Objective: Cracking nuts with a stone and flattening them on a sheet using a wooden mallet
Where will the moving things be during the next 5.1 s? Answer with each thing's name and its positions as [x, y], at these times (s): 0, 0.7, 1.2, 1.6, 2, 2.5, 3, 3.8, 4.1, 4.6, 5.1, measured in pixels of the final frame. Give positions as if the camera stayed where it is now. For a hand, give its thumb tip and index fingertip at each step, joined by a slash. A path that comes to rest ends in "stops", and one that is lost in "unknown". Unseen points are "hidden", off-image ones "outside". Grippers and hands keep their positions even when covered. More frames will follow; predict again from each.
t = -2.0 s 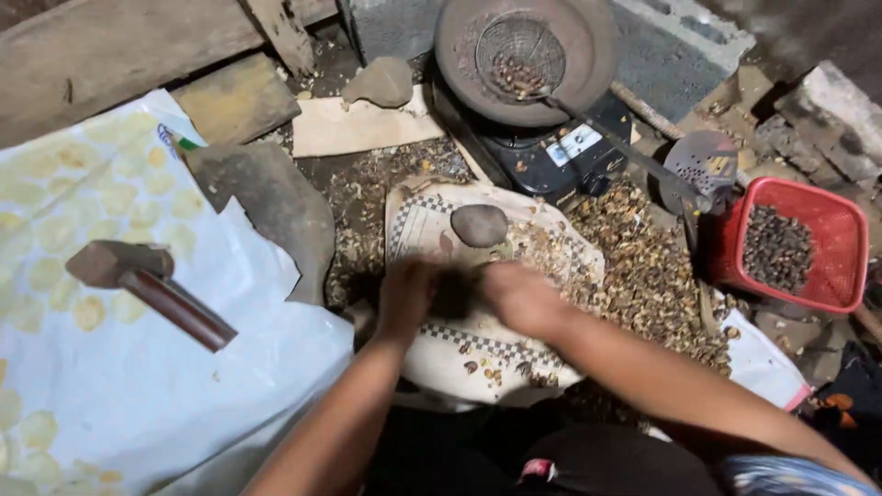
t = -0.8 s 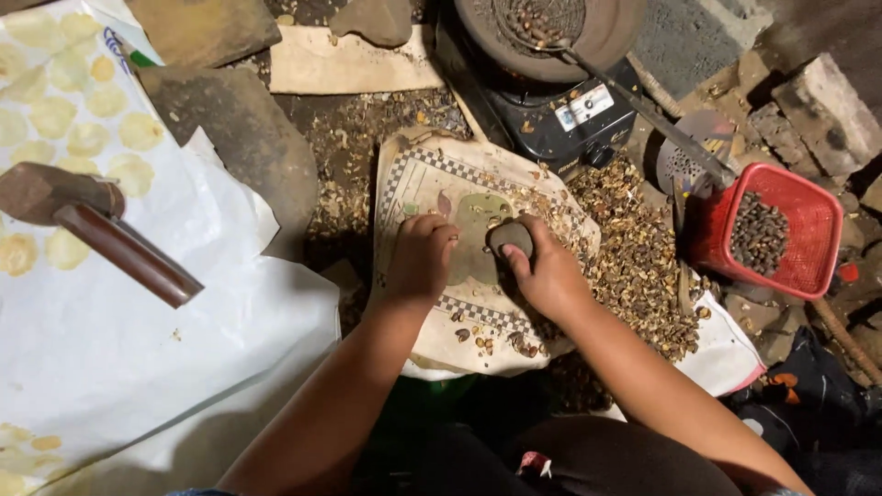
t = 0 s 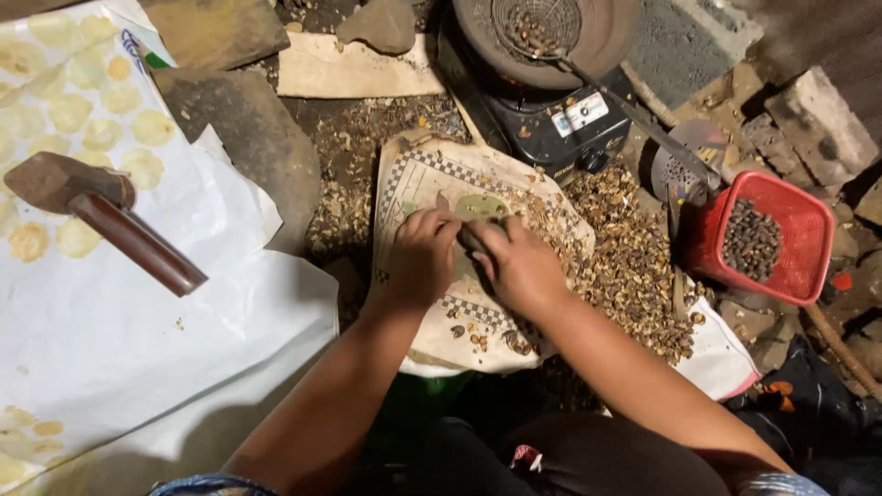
round grey stone: [477, 236] [507, 242] [495, 250] [494, 236] [483, 223] [473, 229] [472, 222] [468, 220] [474, 223] [465, 223] [462, 223]
left hand: [455, 244]/[459, 231] [447, 236]/[455, 225] [445, 231]/[450, 225] [463, 245]/[460, 236] [444, 243]/[446, 231] [454, 247]/[451, 228] [438, 238]/[439, 230] [453, 240]/[447, 233] [437, 232]/[436, 224] [448, 243]/[442, 228] [436, 243]/[435, 227]
right hand: [481, 252]/[479, 222] [502, 258]/[510, 225] [493, 267]/[491, 240] [497, 254]/[497, 220] [484, 241]/[489, 206] [476, 250]/[475, 213] [472, 236]/[476, 207] [478, 246]/[475, 207] [474, 238]/[475, 204] [469, 242]/[468, 203] [466, 241]/[468, 209]

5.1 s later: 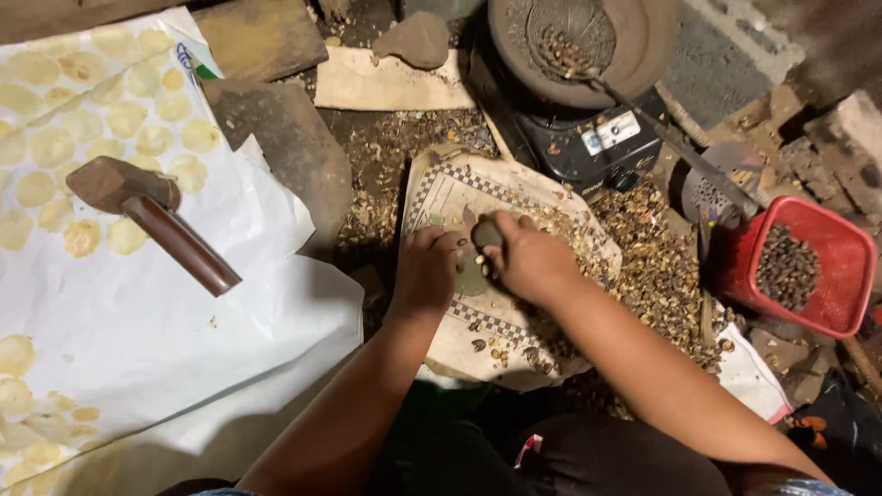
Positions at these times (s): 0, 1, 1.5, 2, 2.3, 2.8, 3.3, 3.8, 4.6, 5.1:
round grey stone: [488, 234] [483, 213] [477, 227] [478, 235] [466, 223] [464, 228] [533, 228] [519, 222] [507, 230] [501, 233]
left hand: [462, 252]/[461, 237] [449, 249]/[447, 239] [468, 252]/[458, 237] [451, 240]/[453, 216] [447, 239]/[444, 217] [452, 245]/[448, 232] [483, 263]/[479, 253] [488, 244]/[470, 213] [472, 251]/[467, 226] [465, 243]/[468, 227]
right hand: [492, 252]/[495, 220] [486, 234]/[488, 204] [483, 252]/[482, 214] [486, 252]/[481, 219] [471, 246]/[470, 211] [470, 243]/[471, 212] [532, 243]/[541, 212] [522, 237]/[526, 203] [511, 249]/[510, 215] [512, 256]/[506, 224]

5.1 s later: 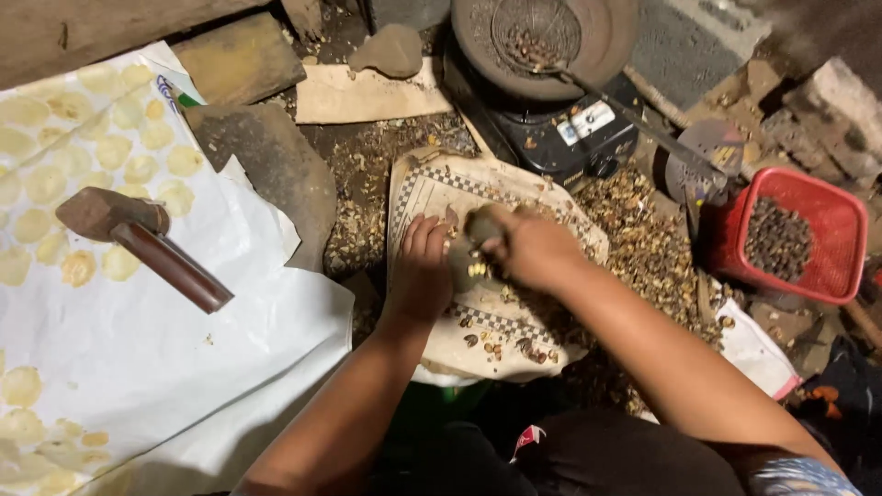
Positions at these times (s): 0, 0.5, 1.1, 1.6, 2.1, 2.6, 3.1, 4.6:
round grey stone: [484, 229] [542, 215] stops
left hand: [447, 242]/[449, 225] [446, 239]/[453, 222] [480, 229]/[477, 233] [504, 294]/[498, 286] [489, 309]/[484, 300] [452, 293]/[447, 292] [478, 286]/[473, 285] [479, 284]/[479, 275]
right hand: [493, 250]/[485, 219] [476, 261]/[481, 258] [521, 253]/[517, 245] [499, 288]/[497, 302] [491, 269]/[494, 266] [509, 279]/[504, 274] [501, 279]/[496, 267] [497, 283]/[492, 270]

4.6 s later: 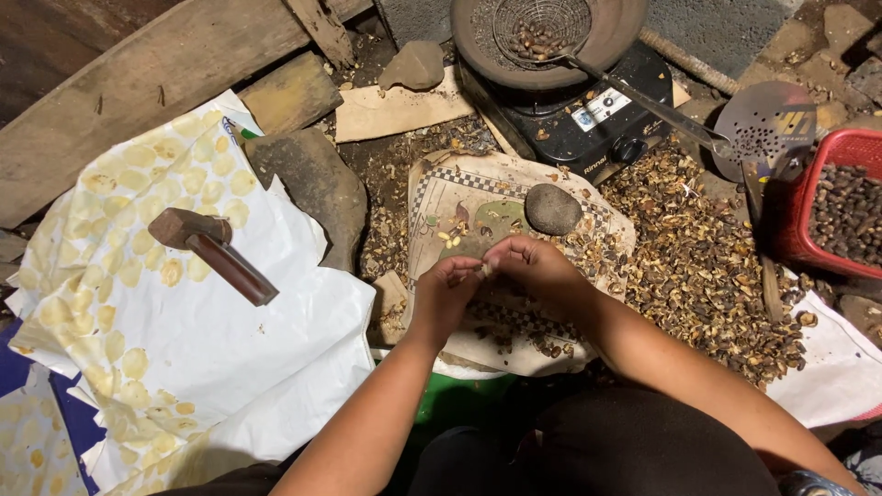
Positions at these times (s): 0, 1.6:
left hand: [482, 278]/[483, 269] [458, 255]/[452, 252]
right hand: [489, 273]/[485, 262] [558, 285]/[570, 271]

